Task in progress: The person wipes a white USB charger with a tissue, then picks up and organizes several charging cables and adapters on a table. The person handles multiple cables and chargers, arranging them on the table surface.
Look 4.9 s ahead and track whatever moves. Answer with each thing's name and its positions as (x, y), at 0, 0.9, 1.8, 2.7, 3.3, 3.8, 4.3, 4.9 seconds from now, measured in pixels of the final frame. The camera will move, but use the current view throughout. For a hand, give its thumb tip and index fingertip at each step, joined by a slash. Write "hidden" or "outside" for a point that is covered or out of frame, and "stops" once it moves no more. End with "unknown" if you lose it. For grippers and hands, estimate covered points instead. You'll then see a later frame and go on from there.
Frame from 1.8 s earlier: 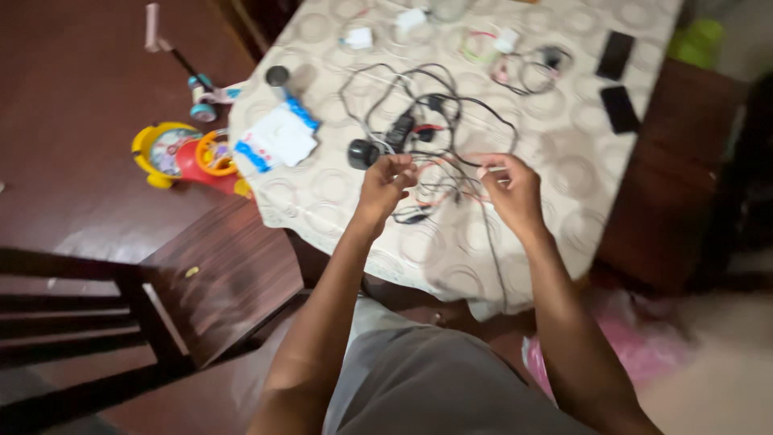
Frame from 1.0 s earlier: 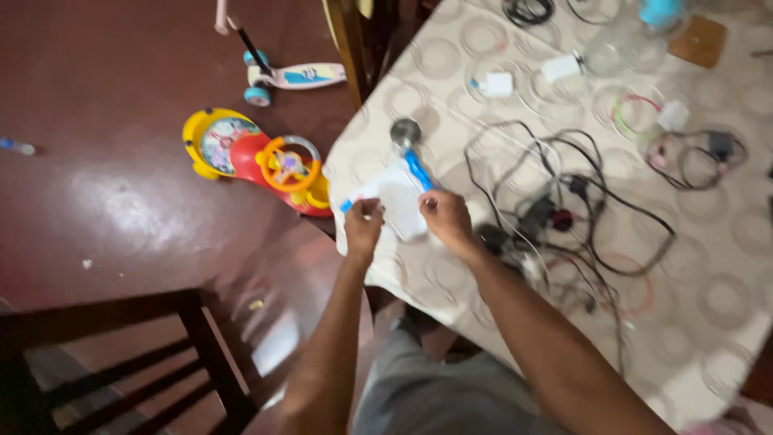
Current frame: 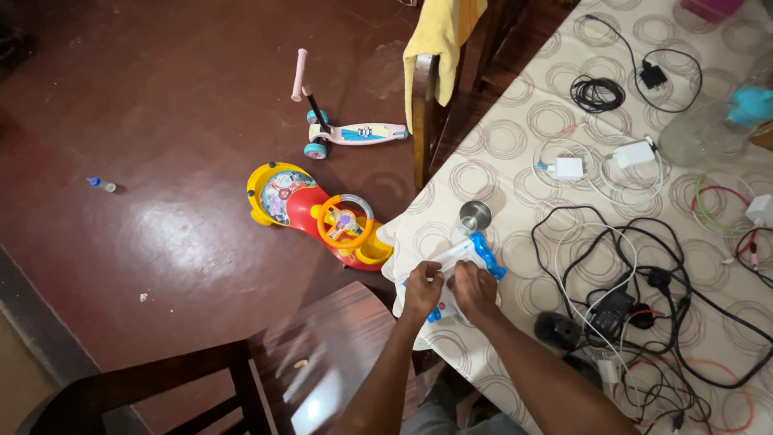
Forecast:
blue and white wet wipes pack: (454, 273) (451, 281) (464, 294) (462, 286) (452, 281) (447, 286) (449, 296) (461, 297)
left hand: (439, 274)/(437, 267) (444, 275)/(441, 265) (425, 292)/(421, 282) (435, 297)/(432, 287) (442, 295)/(440, 283) (440, 299)/(436, 286) (441, 315)/(431, 293) (434, 297)/(420, 275)
right hand: (452, 281)/(459, 278) (460, 271)/(464, 271) (476, 276)/(479, 278) (469, 274)/(473, 276) (457, 279)/(461, 278) (463, 283)/(466, 282) (468, 287)/(472, 284) (477, 284)/(480, 277)

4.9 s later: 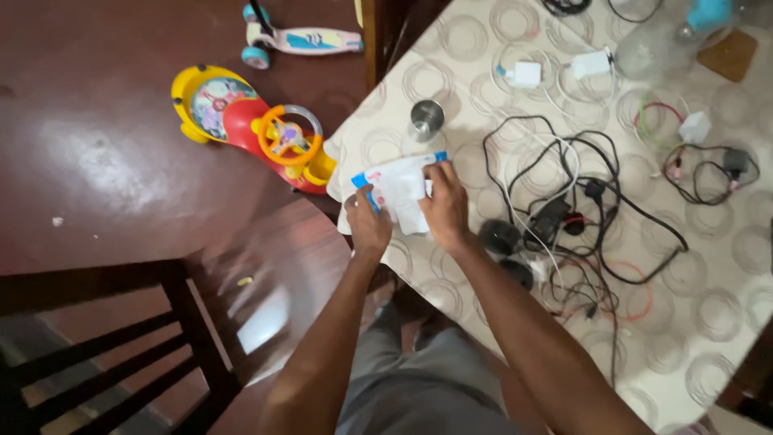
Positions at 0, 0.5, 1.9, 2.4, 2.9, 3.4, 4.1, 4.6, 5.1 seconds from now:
blue and white wet wipes pack: (402, 190) (405, 187) (410, 184) (409, 185) (394, 175) (403, 169) stops
large white wet wipe: hidden (448, 196) (514, 214) (600, 255) (579, 313) (540, 302) (525, 293) (580, 343) (572, 378)
left hand: (382, 202)/(368, 179) (439, 199)/(421, 171) (393, 186)/(397, 170) (381, 176)/(393, 168) (391, 178)/(387, 176) (401, 181)/(405, 161) (514, 289)/(501, 281) (558, 331)/(569, 317) (560, 364)/(553, 353)
right hand: (422, 185)/(425, 176) (467, 195)/(461, 193) (581, 216)/(580, 211) (651, 260)/(646, 254) (628, 317)/(624, 313) (579, 301)/(581, 289) (542, 309)/(557, 293) (591, 348)/(612, 328) (590, 374)/(582, 373)

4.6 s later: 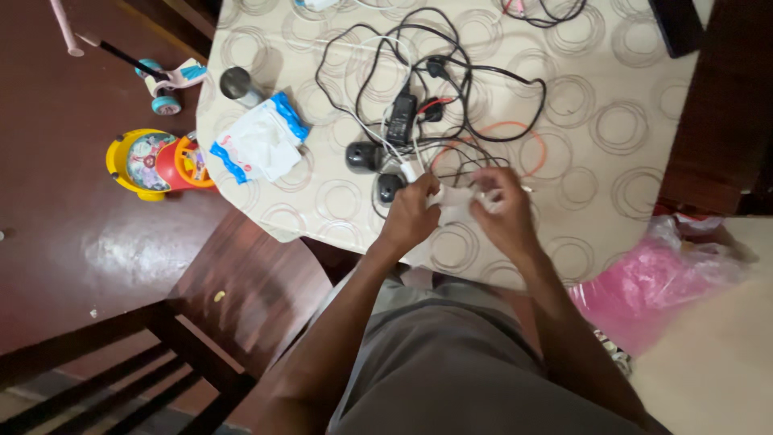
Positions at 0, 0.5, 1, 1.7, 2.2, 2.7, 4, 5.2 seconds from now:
large white wet wipe: (457, 204) (477, 239) (500, 242) (586, 203) (571, 196) (537, 253) (644, 178) (488, 185)
white USB charger with red-tipped white cable: (411, 170) (411, 170) (411, 170) (408, 177) (389, 127) (366, 98) (385, 105) (375, 104)
left hand: (434, 204)/(435, 186) (456, 233)/(448, 226) (462, 227)/(453, 224) (389, 166)/(392, 159) (380, 115)/(355, 86) (385, 125)/(360, 109) (518, 210)/(521, 184) (442, 78)/(455, 73)
right hand: (469, 203)/(476, 174) (490, 227)/(489, 231) (507, 225)/(506, 222) (595, 197)/(608, 167) (579, 187)/(588, 162) (519, 218)/(518, 215) (691, 116)/(677, 117) (497, 168)/(495, 151)

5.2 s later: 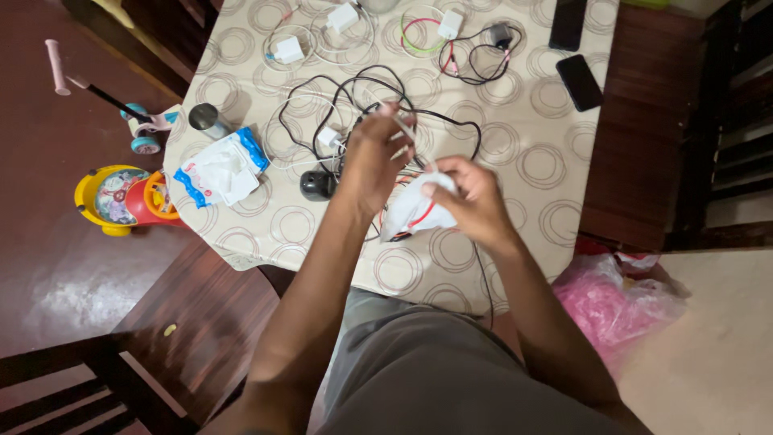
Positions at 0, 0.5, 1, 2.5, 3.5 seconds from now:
large white wet wipe: (419, 205) (438, 176) (457, 198) (348, 227) (330, 259)
white USB charger with red-tipped white cable: (330, 138) (330, 140) (329, 140) (297, 153) (266, 159)
left hand: (382, 116)/(394, 115) (417, 199)/(415, 186) (421, 199)/(424, 184) (326, 196)/(330, 192) (316, 231)/(318, 227)
right hand: (425, 190)/(425, 177) (441, 172)/(446, 144) (444, 190)/(451, 172) (347, 208)/(340, 204) (341, 249)/(332, 229)

